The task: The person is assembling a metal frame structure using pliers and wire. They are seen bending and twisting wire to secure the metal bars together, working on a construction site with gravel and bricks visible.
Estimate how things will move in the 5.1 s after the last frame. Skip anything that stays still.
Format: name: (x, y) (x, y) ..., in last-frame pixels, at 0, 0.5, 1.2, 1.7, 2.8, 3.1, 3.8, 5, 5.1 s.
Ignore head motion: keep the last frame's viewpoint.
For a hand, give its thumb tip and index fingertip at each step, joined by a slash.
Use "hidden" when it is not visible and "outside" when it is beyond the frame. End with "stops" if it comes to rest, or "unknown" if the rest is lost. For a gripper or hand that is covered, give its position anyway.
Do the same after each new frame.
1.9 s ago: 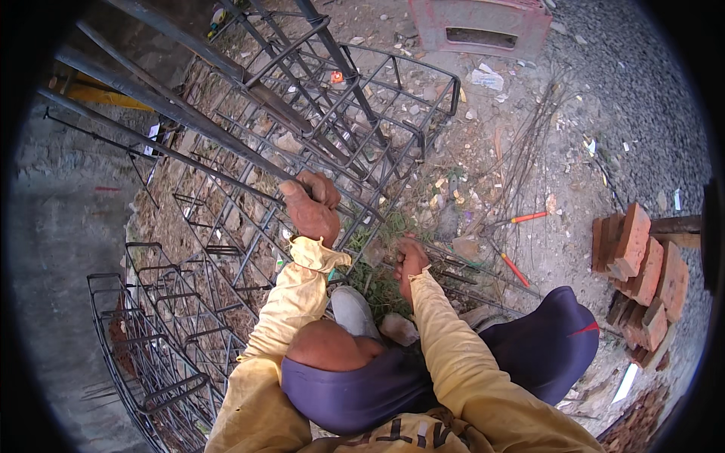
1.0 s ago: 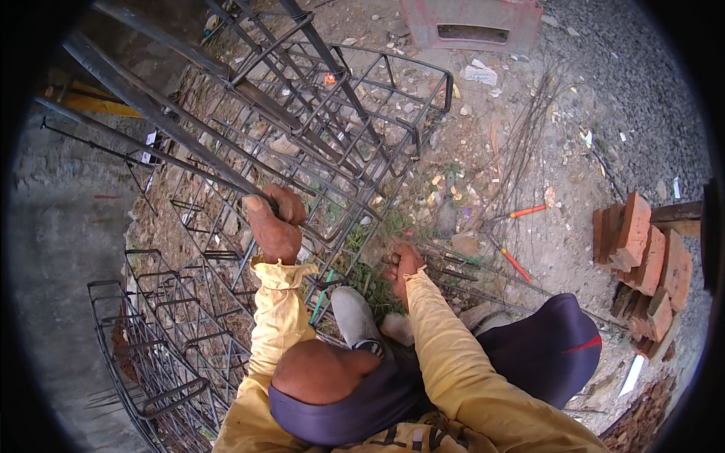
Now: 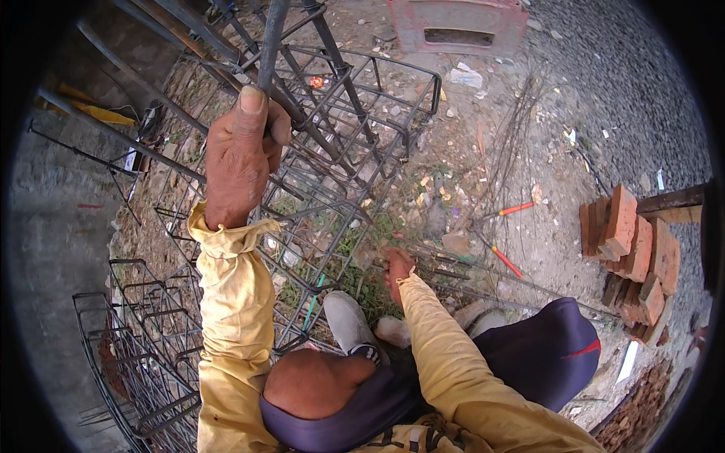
long steel rebar rod: (265, 75) (212, 85) (210, 91) (219, 80) (181, 183) (182, 205) (209, 148) (184, 178) (178, 176)
left hand: (244, 89)/(280, 134) (198, 96)/(233, 132) (204, 117)/(253, 144) (200, 95)/(245, 134) (226, 217)/(265, 211) (235, 231)/(274, 219) (263, 198)/(301, 191) (331, 206)/(326, 214) (330, 208)/(326, 215)

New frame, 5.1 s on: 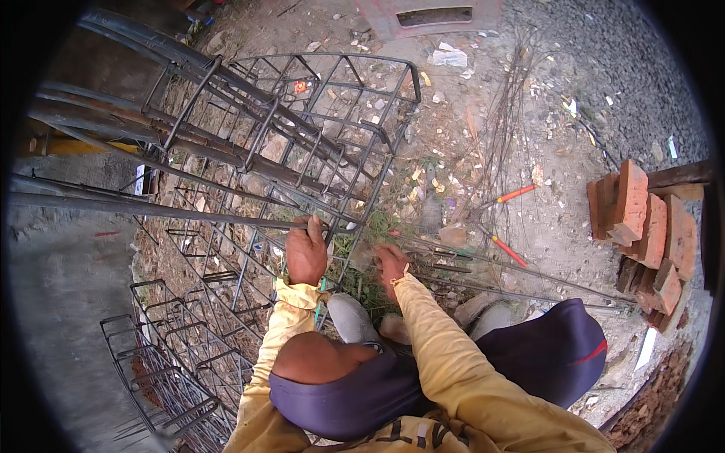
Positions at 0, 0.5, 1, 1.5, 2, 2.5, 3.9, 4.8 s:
long steel rebar rod: (170, 212) (158, 209) (160, 210) (166, 209) (166, 210) (161, 211) (157, 196) (179, 211)
piece of thin tie wire: hidden (368, 234) (344, 230) (341, 230) (347, 229) (342, 228) (342, 236) (336, 232)
left hand: (316, 218)/(314, 225) (319, 220)/(317, 225) (322, 227)/(319, 226) (327, 232)/(320, 227) (327, 230)/(321, 227) (326, 229)/(319, 227) (331, 227)/(322, 222) (340, 239)/(325, 223)
right hand: (378, 250)/(374, 248) (366, 241)/(360, 237) (348, 232)/(341, 230) (343, 232)/(338, 226) (359, 238)/(352, 230) (347, 231)/(345, 226) (353, 244)/(350, 237) (343, 230)/(343, 225)

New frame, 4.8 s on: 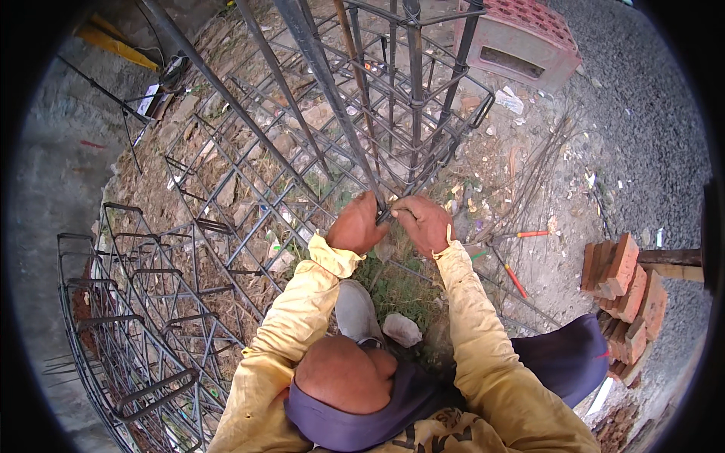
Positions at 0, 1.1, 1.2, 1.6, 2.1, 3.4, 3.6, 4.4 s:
long steel rebar rod: (332, 96) (317, 75) stops
left hand: (387, 221)/(374, 201) (372, 211)/(364, 194) (371, 207)/(363, 196) (371, 207)/(364, 206) (373, 215)/(370, 211) (386, 211)/(377, 200) (386, 212)/(380, 204) (392, 213)/(385, 206)
right hand: (399, 213)/(398, 208) (395, 206)/(382, 196) (397, 206)/(382, 195) (399, 207)/(387, 190) (396, 225)/(395, 223) (408, 206)/(412, 210) (409, 210)/(415, 221) (478, 259)/(480, 244)

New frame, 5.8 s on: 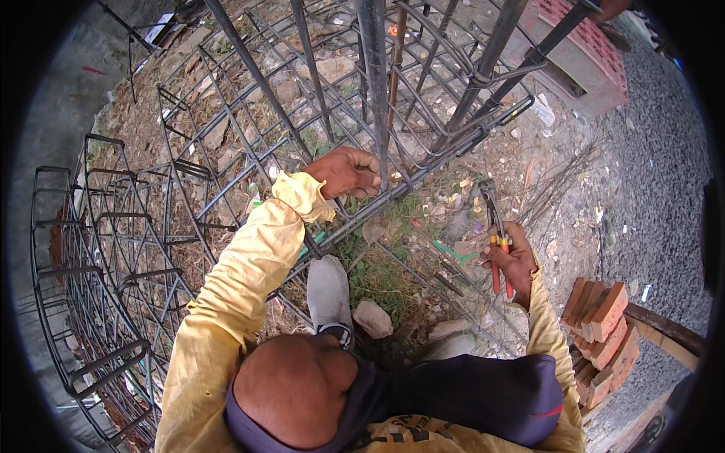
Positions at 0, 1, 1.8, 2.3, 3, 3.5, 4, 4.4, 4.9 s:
orange-handled pliers: (497, 236) (417, 243) (420, 258) (413, 251) (415, 248) (415, 256) stops
piece of thin tie wire: (385, 193) (387, 201) hidden hidden hidden hidden hidden hidden (394, 215)
left hand: (378, 180)/(380, 179) (376, 180)/(383, 179) (373, 182)/(382, 176) (365, 181)/(373, 178) (369, 186)/(379, 181) (371, 186)/(381, 181) (373, 188)/(382, 178) (383, 256)/(379, 253) (407, 222)/(427, 226)
right hand: (488, 248)/(489, 235) (416, 269)/(420, 243) (432, 258)/(410, 271) (428, 264)/(419, 273) (423, 273)/(427, 256) (436, 252)/(413, 274) (418, 284)/(416, 279) (431, 273)/(420, 278) (444, 254)/(415, 270)

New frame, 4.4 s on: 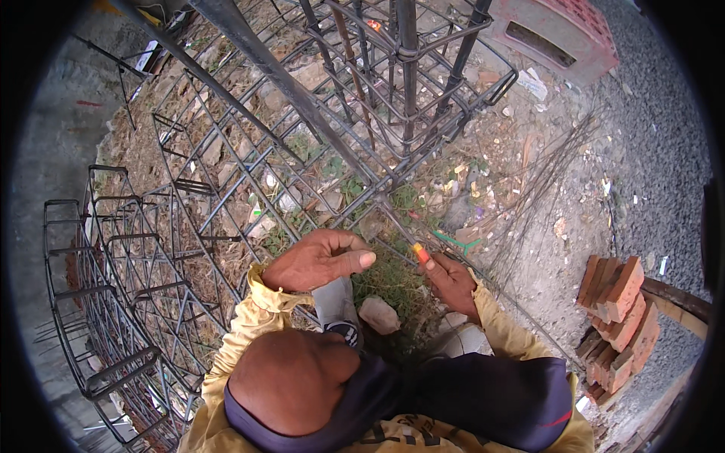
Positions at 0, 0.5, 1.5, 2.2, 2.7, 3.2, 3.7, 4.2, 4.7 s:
orange-handled pliers: (412, 242) (412, 247) (483, 240) (508, 230) stops
piece of thin tie wire: hidden (384, 210) (391, 230) (407, 257) (418, 221) (396, 192) (395, 193) stops
left hand: (370, 252)/(370, 249) (396, 215)/(419, 217) (392, 231)/(402, 245) (389, 239)/(402, 240) (391, 223)/(387, 214) (371, 206)/(364, 189) (375, 198)/(377, 194) (382, 207)/(377, 193) (385, 214)/(375, 203)
right hand: (427, 264)/(418, 270) (439, 243)/(412, 263) (511, 257)/(519, 268) (410, 270)/(403, 263) (452, 224)/(446, 222) (418, 204)/(424, 188) (416, 211)/(416, 195) (410, 195)/(408, 188) (414, 194)/(412, 188)

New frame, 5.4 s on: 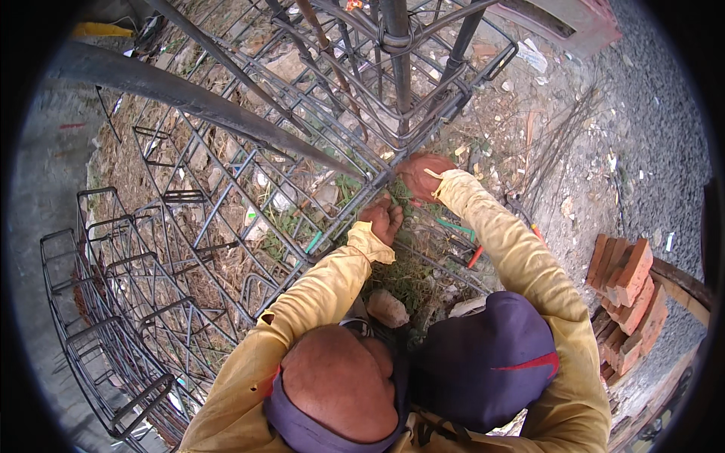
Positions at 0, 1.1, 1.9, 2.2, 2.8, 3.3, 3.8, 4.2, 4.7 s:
orange-handled pliers: (519, 215) (519, 215) (519, 215) (519, 215) (513, 221) (514, 228) (452, 224) (429, 218) (429, 212)
left hand: (384, 198)/(388, 198) (391, 190)/(404, 189) (387, 195)/(390, 194) (420, 205)/(420, 194) (377, 243)/(382, 236) (369, 180)/(356, 163) (368, 179)/(356, 170) (373, 179)/(363, 170) (372, 179)/(363, 169)
right hand: (410, 178)/(402, 173) (404, 207)/(403, 197) (401, 193)/(399, 197) (412, 195)/(405, 200) (530, 231)/(537, 227) (510, 221)/(502, 214) (454, 228)/(452, 213) (435, 230)/(428, 213) (433, 223)/(427, 205)

